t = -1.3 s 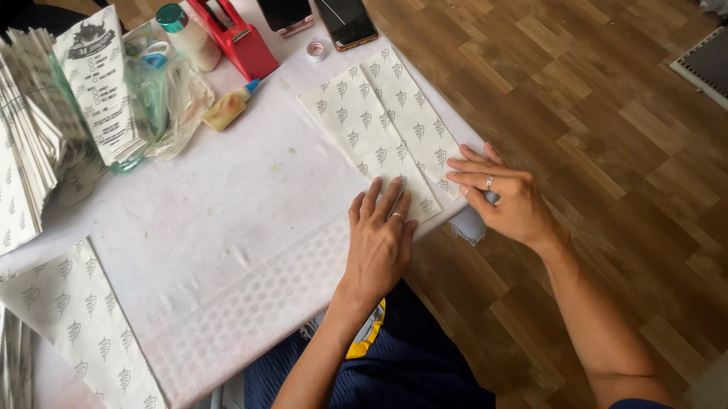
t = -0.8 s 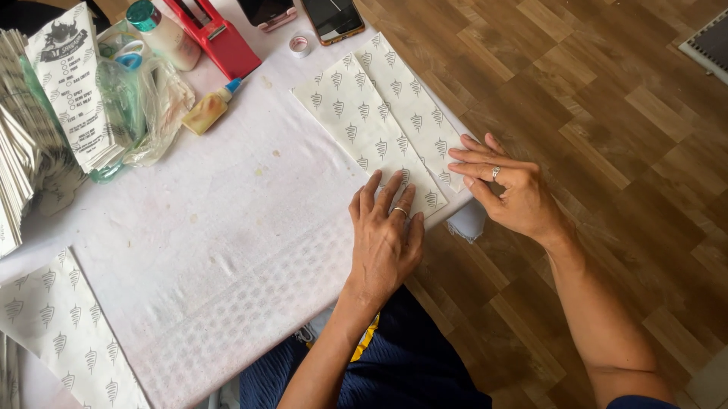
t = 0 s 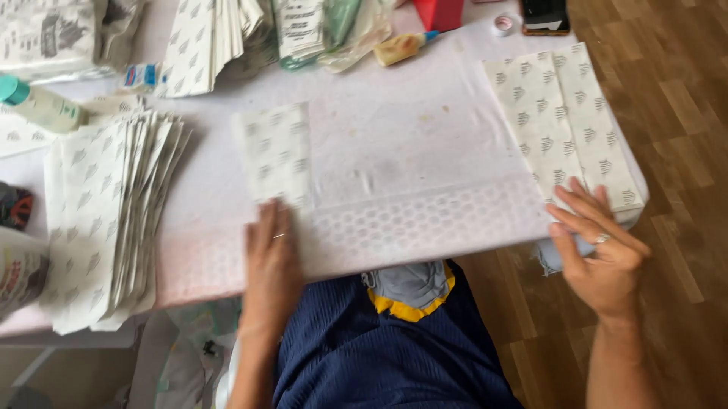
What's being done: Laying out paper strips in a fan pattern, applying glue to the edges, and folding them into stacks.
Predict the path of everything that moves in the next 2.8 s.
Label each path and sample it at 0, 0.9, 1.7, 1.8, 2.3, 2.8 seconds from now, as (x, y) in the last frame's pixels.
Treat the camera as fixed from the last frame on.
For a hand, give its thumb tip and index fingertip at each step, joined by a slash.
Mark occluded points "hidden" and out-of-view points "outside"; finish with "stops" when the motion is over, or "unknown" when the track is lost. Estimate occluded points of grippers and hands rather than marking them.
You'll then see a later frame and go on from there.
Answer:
white folded paper strip with printed pattern: (279, 176) (343, 165) (369, 161) (398, 155) (500, 142) (504, 141)
left hand: (277, 264)/(285, 207) (366, 261)/(362, 258) (377, 254)/(381, 217) (404, 248)/(408, 211) (513, 228)/(516, 194) (452, 216)/(456, 182)
right hand: (552, 219)/(547, 208) (373, 257)/(376, 255) (449, 230)/(440, 214) (502, 222)/(501, 204) (570, 215)/(575, 194) (575, 214)/(583, 195)

